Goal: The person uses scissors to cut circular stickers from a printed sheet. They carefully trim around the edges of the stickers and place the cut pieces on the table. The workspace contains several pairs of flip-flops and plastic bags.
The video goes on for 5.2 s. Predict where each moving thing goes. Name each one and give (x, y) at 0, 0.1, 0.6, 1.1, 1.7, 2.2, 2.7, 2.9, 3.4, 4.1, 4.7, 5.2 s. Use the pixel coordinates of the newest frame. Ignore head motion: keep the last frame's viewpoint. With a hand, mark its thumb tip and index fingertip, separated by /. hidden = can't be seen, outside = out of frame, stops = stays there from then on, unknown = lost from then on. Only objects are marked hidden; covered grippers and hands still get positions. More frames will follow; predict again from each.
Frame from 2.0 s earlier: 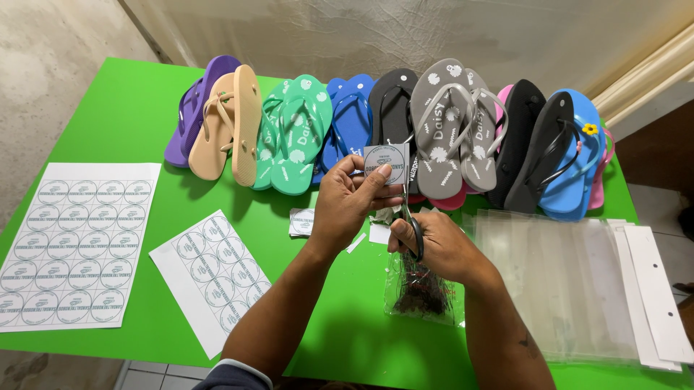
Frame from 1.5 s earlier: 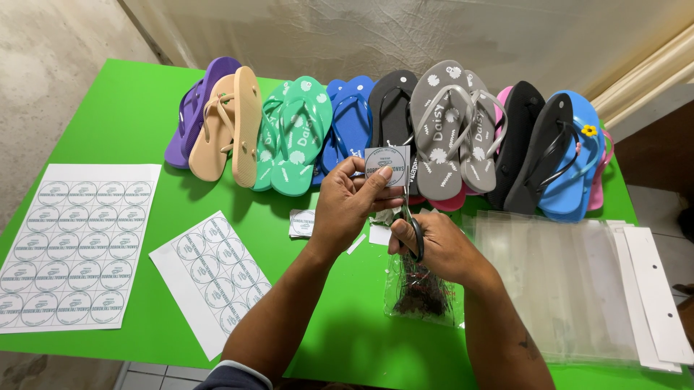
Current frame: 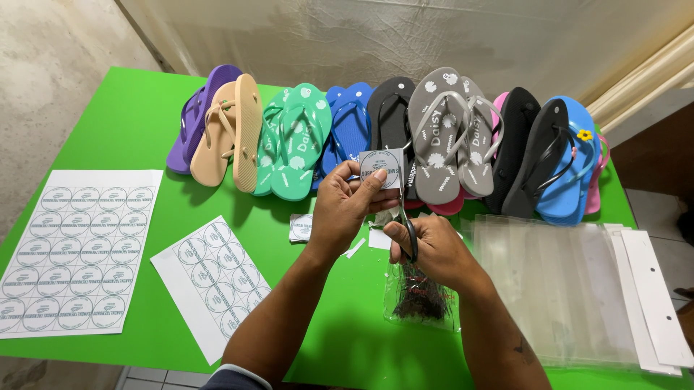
single square sticker with round logo: (381, 169) (381, 169) (379, 169) (373, 173) (381, 182) (381, 182) (380, 182) (379, 181) (378, 182) (379, 187) stops

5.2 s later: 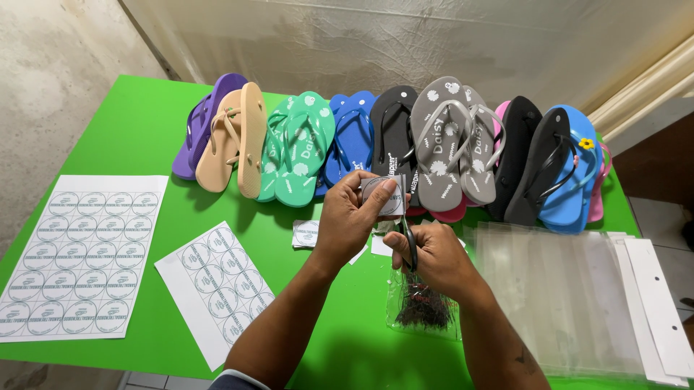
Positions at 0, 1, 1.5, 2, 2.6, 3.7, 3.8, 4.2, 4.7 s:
black-handled scissors: (406, 226) (404, 225) (405, 225) (447, 218) (510, 201) (504, 204) (502, 203) (471, 218) (479, 243)
single square sticker with round logo: (382, 195) (381, 194) (381, 195) (383, 196) (420, 211) (415, 202) (412, 200) (405, 192) (355, 182)
left hand: (393, 183)/(390, 186) (392, 182)/(391, 184) (390, 184)/(390, 186) (394, 182)/(391, 187) (420, 204)/(415, 207) (405, 204)/(402, 204) (401, 202)/(399, 202) (393, 195)/(391, 190) (342, 183)/(337, 179)
right hand: (386, 231)/(396, 265) (383, 228)/(394, 266) (383, 228)/(394, 269) (406, 219)/(411, 211) (460, 188)/(478, 183) (446, 200)/(474, 183) (444, 200)/(470, 186) (420, 219)/(443, 204) (444, 226)/(468, 228)

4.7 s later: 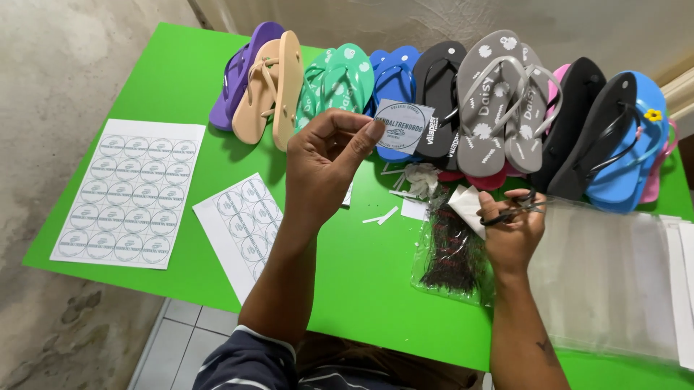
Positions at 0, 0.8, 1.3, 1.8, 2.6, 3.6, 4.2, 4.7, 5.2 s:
black-handled scissors: (517, 210) (512, 213) (511, 212) (506, 213) (504, 213) (493, 214) (491, 215) (495, 215) (491, 187)
single square sticker with round logo: (400, 127) (339, 190) (341, 191) (336, 186) stops
partial sheet of eight round stickers: (245, 233) (245, 233) (245, 233) (245, 233) (245, 233) (245, 233) (245, 233) (251, 246) (340, 229)
left hand: (388, 126)/(382, 123) (327, 186)/(323, 194) (358, 197)/(321, 168) (346, 191)/(317, 166) (343, 215)/(314, 170) (330, 207)/(328, 172) (243, 220)/(218, 192) (242, 226)/(228, 202) (335, 213)/(329, 214)
right hand: (481, 191)/(507, 194) (476, 194)/(503, 197) (476, 197)/(504, 199) (474, 198)/(502, 200) (472, 200)/(500, 200) (465, 202)/(490, 203) (463, 204)/(488, 204) (465, 202)/(490, 203) (457, 186)/(461, 170)

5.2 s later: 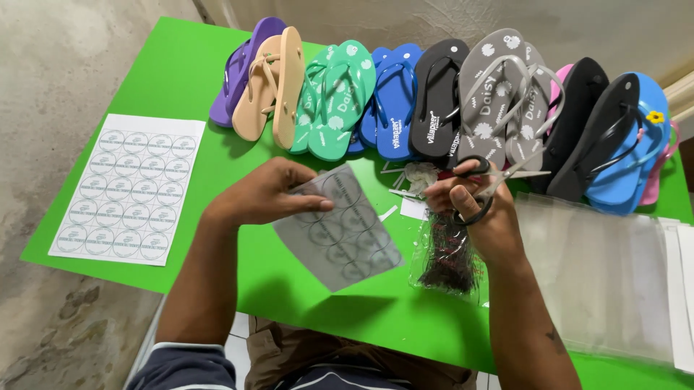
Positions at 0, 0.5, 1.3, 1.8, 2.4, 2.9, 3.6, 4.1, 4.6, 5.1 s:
black-handled scissors: (490, 186) (515, 153) (572, 149) (586, 152) (577, 158) (579, 159) (469, 178) (426, 188) (438, 180) (436, 180)
partial sheet of eight round stickers: (337, 227) (422, 164) (462, 144) (464, 104) (446, 101) (442, 109) (361, 61) (363, 88) (393, 92) (393, 84)
left hand: (333, 211)/(327, 212) (409, 139)/(408, 119) (406, 196)/(407, 174) (370, 90)/(368, 90) (450, 153)/(449, 148) (449, 160)/(446, 157) (387, 118)/(383, 105) (398, 127)/(399, 119) (405, 151)/(411, 121) (419, 139)/(410, 134)
right hand: (456, 185)/(460, 170) (456, 156)/(491, 138) (504, 134)/(544, 132) (522, 136)/(562, 134) (521, 134)/(558, 134) (518, 140)/(558, 136) (444, 192)/(446, 191) (409, 207)/(421, 217) (421, 180)/(418, 201) (417, 178)/(419, 205)

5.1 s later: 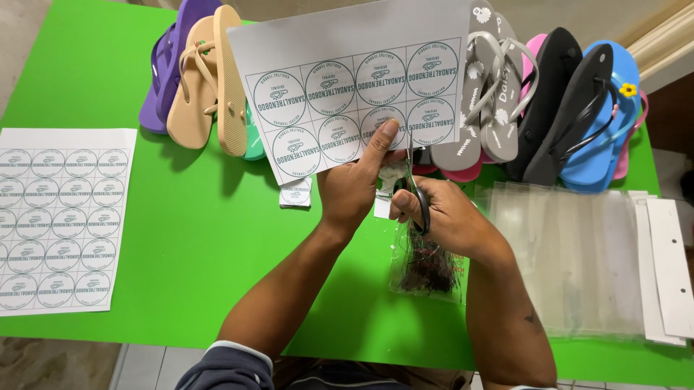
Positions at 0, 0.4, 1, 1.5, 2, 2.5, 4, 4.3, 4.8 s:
left hand: (390, 141)/(378, 133) (394, 144)/(380, 132) (394, 147)/(379, 134) (392, 144)/(376, 129) (389, 150)/(371, 132) (390, 150)/(369, 129) (400, 139)/(374, 116) (401, 137)/(377, 113) (393, 140)/(372, 118)

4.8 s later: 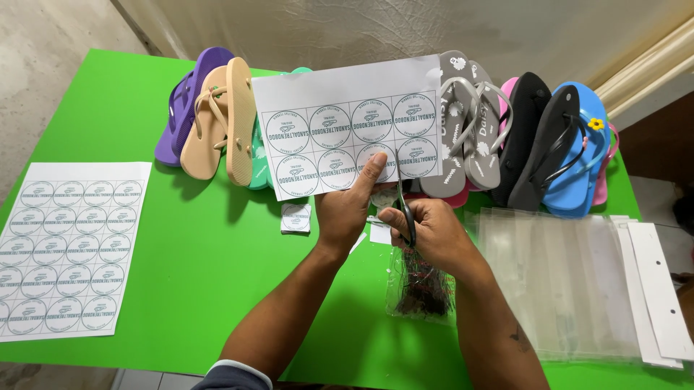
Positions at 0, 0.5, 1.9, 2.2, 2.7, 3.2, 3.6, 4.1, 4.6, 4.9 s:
black-handled scissors: (402, 200) (409, 200) (409, 199) (410, 199) (417, 198) (416, 197) (416, 198) (416, 198) (416, 198) (423, 199)
partial sheet of eight round stickers: (349, 127) (361, 132) (358, 132) (359, 132) (371, 137) (371, 137) (369, 137) (368, 137) (368, 137) (379, 140)
left hand: (383, 170)/(365, 151) (389, 173)/(372, 152) (391, 172)/(373, 150) (392, 165)/(375, 143) (395, 185)/(379, 163) (398, 180)/(381, 157) (396, 184)/(380, 161) (397, 179)/(380, 156) (395, 171)/(379, 150) (401, 179)/(381, 157)
right hand: (379, 212)/(395, 242) (385, 206)/(398, 238) (386, 208)/(399, 239) (385, 206)/(398, 237) (395, 197)/(403, 232) (396, 197)/(403, 231) (394, 197)/(403, 231) (393, 199)/(404, 232) (392, 201)/(402, 234) (399, 199)/(406, 232)

